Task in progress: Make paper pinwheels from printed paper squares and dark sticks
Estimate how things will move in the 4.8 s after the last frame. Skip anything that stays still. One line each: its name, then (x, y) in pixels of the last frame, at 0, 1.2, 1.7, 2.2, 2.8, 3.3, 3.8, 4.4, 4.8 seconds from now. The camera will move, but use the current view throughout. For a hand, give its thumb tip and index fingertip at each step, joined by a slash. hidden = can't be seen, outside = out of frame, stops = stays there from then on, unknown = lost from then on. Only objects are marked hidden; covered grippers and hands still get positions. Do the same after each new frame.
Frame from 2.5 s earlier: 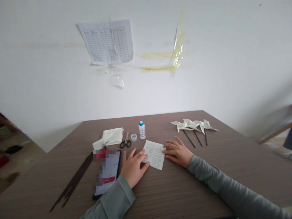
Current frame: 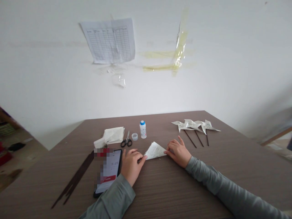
left hand: (142, 157)/(144, 161) (145, 155)/(148, 154) (148, 155)/(153, 149) (151, 155)/(157, 150) (152, 155)/(157, 150) (152, 154)/(157, 151) (153, 154)/(157, 149) stops
right hand: (165, 149)/(167, 153) (165, 152)/(161, 152) (165, 151)/(162, 153) (164, 150)/(163, 152) (165, 150)/(162, 152) (164, 150)/(162, 152) (165, 151)/(163, 153) (161, 154)/(164, 149) (168, 153)/(169, 147)

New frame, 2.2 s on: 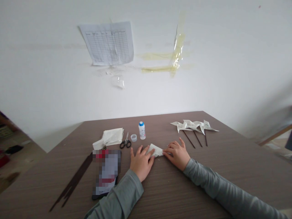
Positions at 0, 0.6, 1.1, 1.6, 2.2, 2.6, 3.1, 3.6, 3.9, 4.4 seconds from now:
right hand: (163, 151)/(162, 153) (164, 151)/(161, 153) (163, 151)/(161, 153) (164, 151)/(162, 154) (160, 155)/(163, 150) (167, 154)/(168, 147) (173, 154)/(170, 149) (165, 152)/(161, 152) (159, 155)/(159, 152) (160, 156)/(154, 152)

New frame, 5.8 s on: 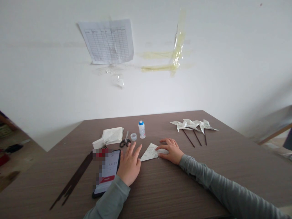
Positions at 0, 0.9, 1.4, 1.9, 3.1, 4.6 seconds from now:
left hand: (134, 159)/(142, 146) (150, 155)/(153, 145) (151, 155)/(153, 146) (150, 155)/(154, 147) (138, 157)/(143, 148) (151, 154)/(149, 150)
right hand: (158, 155)/(154, 151) (158, 155)/(154, 148) (171, 152)/(164, 147) (160, 151)/(157, 148) (157, 154)/(155, 148) (155, 155)/(155, 149)

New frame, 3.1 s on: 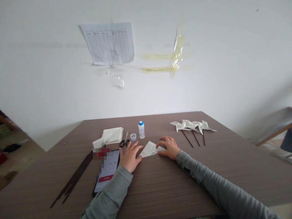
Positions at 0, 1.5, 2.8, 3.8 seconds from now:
left hand: (138, 156)/(143, 147) (150, 154)/(149, 150) (136, 156)/(139, 153) (139, 155)/(142, 150)
right hand: (157, 153)/(155, 148) (154, 154)/(154, 148) (166, 154)/(158, 148) (163, 151)/(158, 144)

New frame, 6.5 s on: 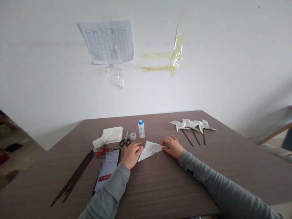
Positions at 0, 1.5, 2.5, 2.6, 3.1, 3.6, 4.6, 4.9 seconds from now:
right hand: (164, 148)/(160, 147) (161, 154)/(148, 149) (157, 154)/(153, 148) (157, 154)/(152, 148) (160, 156)/(155, 150) (162, 158)/(158, 153) (162, 157)/(156, 153) (161, 152)/(157, 152)

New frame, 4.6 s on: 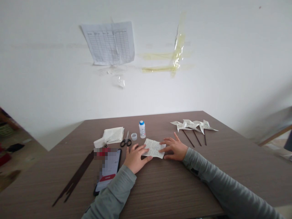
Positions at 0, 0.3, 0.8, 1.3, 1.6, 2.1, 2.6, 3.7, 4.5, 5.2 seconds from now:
left hand: (150, 156)/(150, 151) (146, 152)/(150, 151) (146, 152)/(148, 155) (144, 151)/(147, 152) (144, 153)/(146, 155) (144, 151)/(146, 153) (144, 152)/(150, 148) (145, 153)/(150, 152) (145, 153)/(150, 153) (148, 152)/(156, 146)
right hand: (163, 158)/(158, 153) (163, 153)/(158, 152) (163, 150)/(163, 153) (162, 151)/(164, 152) (163, 149)/(165, 152) (164, 147)/(163, 149) (164, 145)/(159, 144) (163, 147)/(158, 146) stops

